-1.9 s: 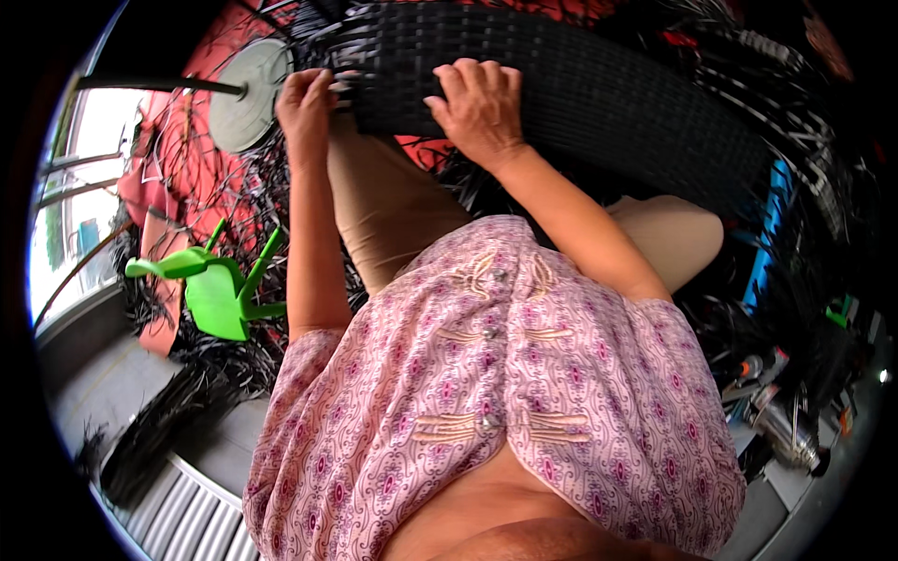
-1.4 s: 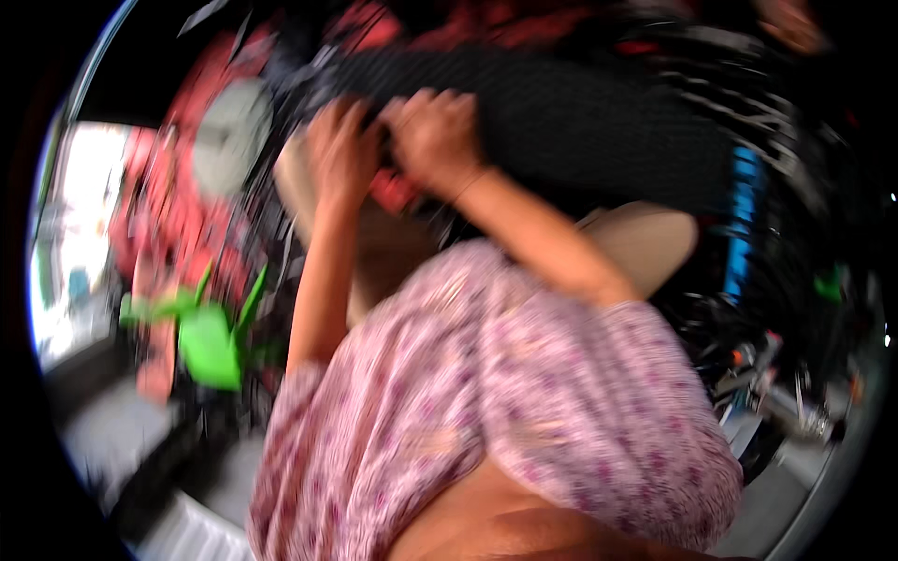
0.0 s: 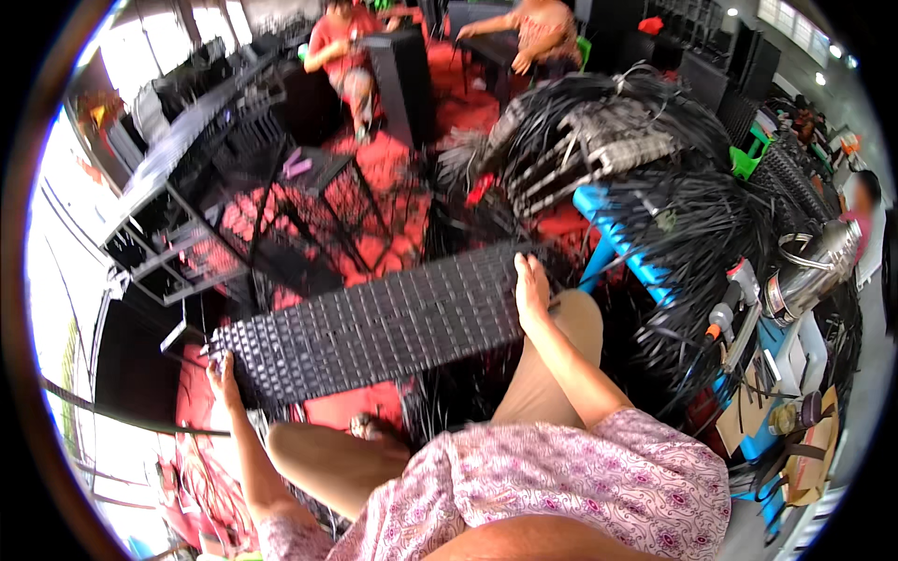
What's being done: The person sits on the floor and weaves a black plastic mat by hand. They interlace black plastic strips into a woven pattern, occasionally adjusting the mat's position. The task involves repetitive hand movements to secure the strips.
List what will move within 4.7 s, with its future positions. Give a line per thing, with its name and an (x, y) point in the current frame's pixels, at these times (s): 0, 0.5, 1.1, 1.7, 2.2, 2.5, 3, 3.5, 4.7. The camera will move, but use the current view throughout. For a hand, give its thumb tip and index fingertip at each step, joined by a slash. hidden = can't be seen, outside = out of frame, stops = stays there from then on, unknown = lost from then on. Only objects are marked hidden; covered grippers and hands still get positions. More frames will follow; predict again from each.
black woven plastic mat: (376, 328) (381, 345) (366, 358) (378, 355) (399, 344) (406, 342) (412, 336) (422, 336) (363, 351)
left hand: (226, 356)/(219, 357) (237, 377)/(210, 389) (367, 374)/(357, 360) (368, 369)/(356, 354) (363, 373)/(347, 361) (360, 372)/(344, 360) (359, 375)/(341, 362) (356, 379)/(339, 367) (376, 377)/(364, 368)
right hand: (520, 256)/(526, 254) (504, 286)/(520, 260) (419, 359)/(417, 338) (412, 367)/(409, 343) (418, 365)/(419, 342) (442, 347)/(448, 330) (466, 343)/(476, 323) (501, 327)/(508, 310) (570, 256)/(572, 264)

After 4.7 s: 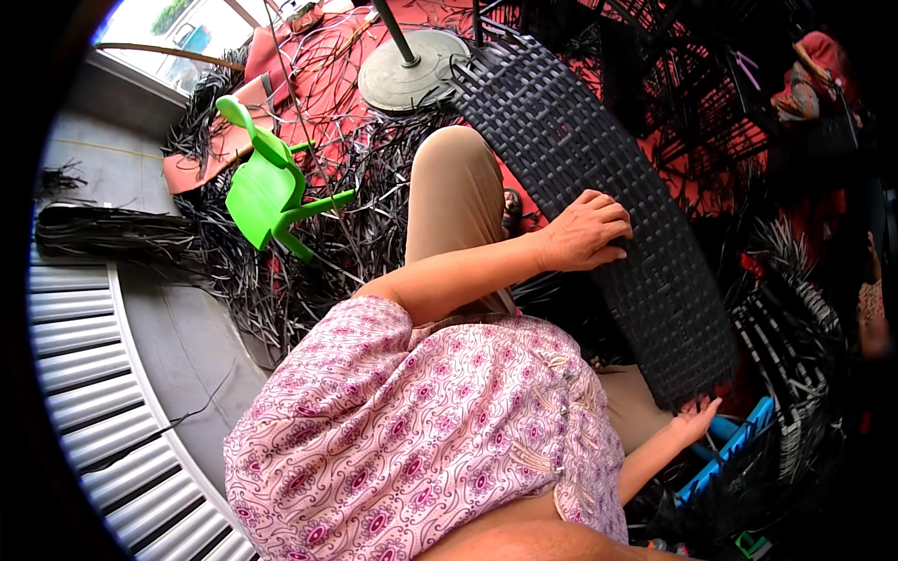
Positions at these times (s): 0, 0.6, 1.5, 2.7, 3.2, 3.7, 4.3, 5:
black woven plastic mat: (615, 203) (606, 196) (607, 206) (623, 228) (634, 250) (642, 263) (635, 255) (613, 217)
left hand: (621, 256)/(627, 238) (479, 51)/(482, 59) (476, 51)/(477, 56) (565, 172)/(577, 157) (556, 168)/(574, 153) (556, 169)/(571, 149) (557, 176)/(574, 157) (603, 274)/(626, 246)
right hand: (722, 401)/(710, 397) (721, 401)/(707, 393) (719, 403)/(708, 394) (627, 285)/(656, 278) (636, 305)/(668, 304) (651, 331)/(681, 334) (655, 343)/(682, 341) (659, 350)/(681, 346)

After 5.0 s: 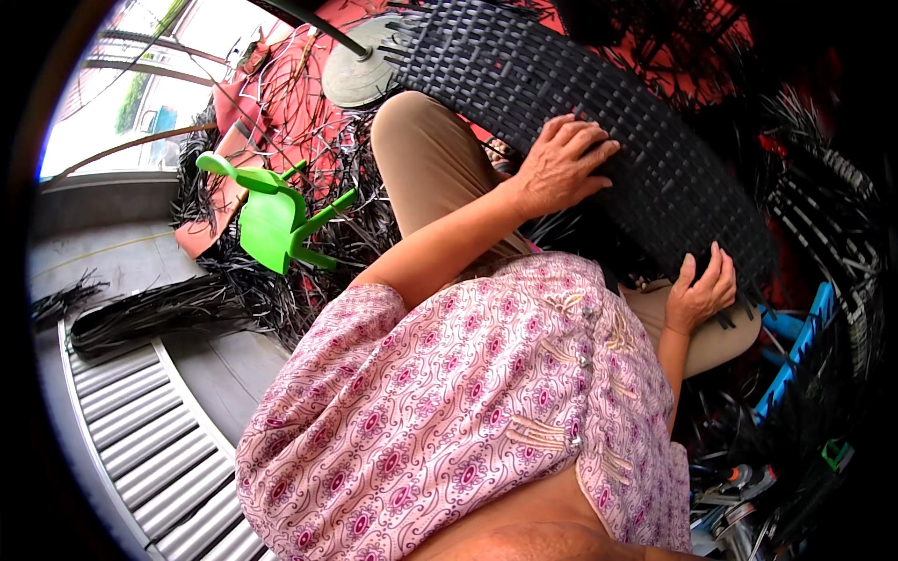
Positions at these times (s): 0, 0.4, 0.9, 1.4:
black woven plastic mat: (596, 123) (642, 160) (631, 156) (607, 125)
left hand: (605, 185)/(618, 147) (559, 124)/(558, 99) (545, 129)/(545, 108) (547, 178)/(539, 177)
right hand: (692, 253)/(715, 244) (678, 245)/(706, 233) (690, 230)/(713, 221) (729, 180)/(749, 171)

